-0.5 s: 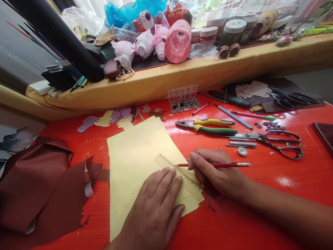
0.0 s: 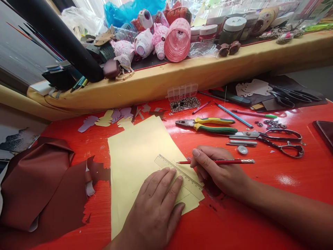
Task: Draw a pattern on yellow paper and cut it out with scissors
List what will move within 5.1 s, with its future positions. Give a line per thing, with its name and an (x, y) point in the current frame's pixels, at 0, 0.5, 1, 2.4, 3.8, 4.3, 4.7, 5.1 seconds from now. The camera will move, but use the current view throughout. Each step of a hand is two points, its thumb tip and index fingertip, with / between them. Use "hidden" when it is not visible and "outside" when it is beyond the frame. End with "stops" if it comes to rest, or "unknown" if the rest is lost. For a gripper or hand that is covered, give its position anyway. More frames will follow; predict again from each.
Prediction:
clear plastic ruler: (188, 185) (189, 188) (188, 195) (182, 203) (171, 202) stops
left hand: (179, 199)/(184, 179) (179, 198)/(183, 181) (172, 201)/(183, 186) outside/(193, 223) (166, 193)/(170, 177) stops
right hand: (192, 149)/(193, 169) (192, 149)/(194, 169) (192, 149)/(193, 168) (190, 155)/(194, 173) (191, 151)/(192, 170) (190, 154)/(192, 172) (189, 154)/(191, 172) (188, 157)/(190, 174)

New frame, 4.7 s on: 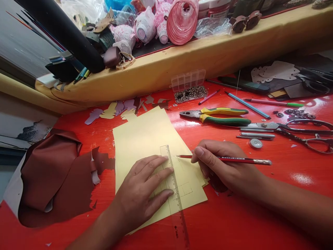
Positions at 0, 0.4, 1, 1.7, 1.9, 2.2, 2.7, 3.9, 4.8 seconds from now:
red pencil: (224, 159) (223, 160) (208, 163) (208, 163) (210, 165) (214, 166) (216, 168) (215, 171) (215, 168)
clear plastic ruler: (173, 194) (173, 195) (173, 194) (173, 194) (173, 194) (173, 194) (173, 194) (178, 196) (180, 196)
right hand: (193, 146)/(195, 166) (192, 150)/(194, 168) (186, 159)/(180, 165) (186, 158)/(182, 168) (187, 158)/(183, 170) (189, 157)/(187, 173) (190, 159)/(189, 176) (190, 165)/(190, 179) (187, 159)/(189, 175)

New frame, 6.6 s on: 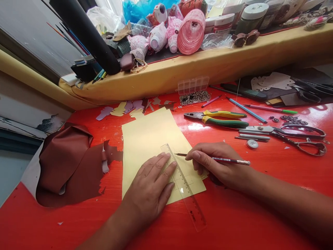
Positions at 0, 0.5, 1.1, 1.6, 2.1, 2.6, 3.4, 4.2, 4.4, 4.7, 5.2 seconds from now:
clear plastic ruler: (182, 185) (182, 185) (182, 184) (182, 184) (182, 185) (182, 185) (175, 189) stops
left hand: (170, 181)/(177, 163) (170, 181)/(177, 163) (170, 181)/(177, 163) (170, 181)/(177, 163) (170, 181)/(177, 163) (170, 181)/(177, 163) (171, 181)/(172, 168) (168, 179)/(174, 166) stops

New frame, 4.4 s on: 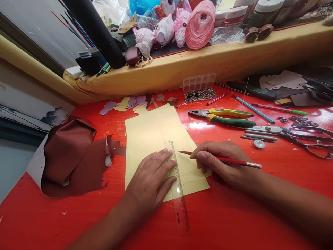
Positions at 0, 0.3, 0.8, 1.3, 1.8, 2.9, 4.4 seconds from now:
red pencil: (219, 158) (219, 159) (216, 160) (211, 159) (209, 159) (208, 158) (216, 161)
right hand: (195, 152)/(194, 164) (196, 152)/(195, 164) (194, 155)/(191, 164) (192, 157)/(185, 159) (192, 157)/(185, 159) (191, 155)/(184, 158) (196, 153)/(191, 168)

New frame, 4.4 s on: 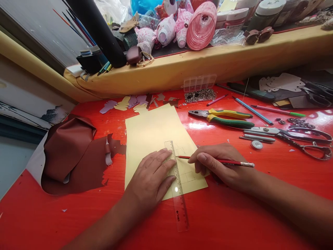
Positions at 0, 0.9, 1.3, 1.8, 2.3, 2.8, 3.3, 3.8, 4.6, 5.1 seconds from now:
red pencil: (215, 160) (214, 169) (212, 162) (211, 158) (213, 155) (213, 156) (213, 157) (213, 157) (211, 158) (209, 158)
clear plastic ruler: (175, 184) (178, 185) (179, 186) (182, 185) (182, 186) (183, 185) stops
left hand: (172, 174)/(176, 162) (174, 176)/(174, 163) (171, 182)/(176, 164) (169, 187)/(174, 166) stops
right hand: (195, 153)/(190, 167) (196, 159)/(188, 172) (195, 154)/(186, 164) (197, 149)/(187, 161) (197, 147)/(187, 157) (196, 147)/(187, 159) (196, 149)/(187, 160) stops

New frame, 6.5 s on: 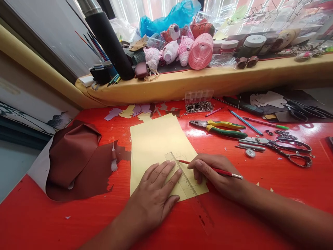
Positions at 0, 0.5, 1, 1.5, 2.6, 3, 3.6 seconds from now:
clear plastic ruler: (189, 190) (189, 191) (187, 191) (180, 199) (168, 197) (167, 193) (166, 193)
left hand: (174, 191)/(182, 170) (174, 191)/(182, 170) (174, 191)/(181, 172) (173, 191)/(176, 179) (163, 185)/(174, 173) (162, 183)/(174, 171) (161, 182)/(173, 171)

